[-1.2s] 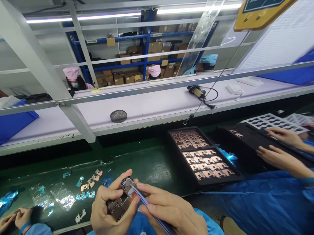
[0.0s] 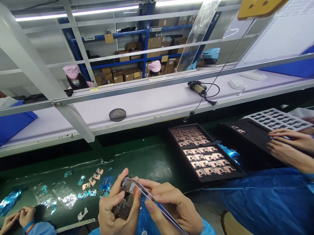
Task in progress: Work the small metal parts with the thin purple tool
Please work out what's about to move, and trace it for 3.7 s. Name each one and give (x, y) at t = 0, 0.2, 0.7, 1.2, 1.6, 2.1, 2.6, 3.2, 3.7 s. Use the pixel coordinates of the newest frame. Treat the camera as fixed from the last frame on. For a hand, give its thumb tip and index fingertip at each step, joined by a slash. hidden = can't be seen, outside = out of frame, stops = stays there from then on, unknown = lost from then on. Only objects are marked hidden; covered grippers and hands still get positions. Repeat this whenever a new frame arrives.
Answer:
thin purple tweezers: (158, 206) (159, 206) (151, 209) (153, 206) (138, 172) (146, 144) (156, 127) (153, 128) (153, 128)
small circuit board with metal shields: (125, 198) (126, 198) (127, 199) (128, 193) (102, 192) (116, 183) (124, 177) hidden hidden
left hand: (138, 189)/(125, 197) (138, 191)/(125, 197) (137, 193)/(126, 199) (136, 182)/(128, 195) (110, 187)/(99, 187) unknown
right hand: (148, 200)/(154, 201) (147, 200)/(151, 200) (146, 202)/(145, 211) (147, 194)/(146, 201) (131, 172)/(133, 178) (142, 138)/(144, 145) (149, 122)/(148, 124) (149, 124)/(147, 124) (149, 125)/(146, 124)

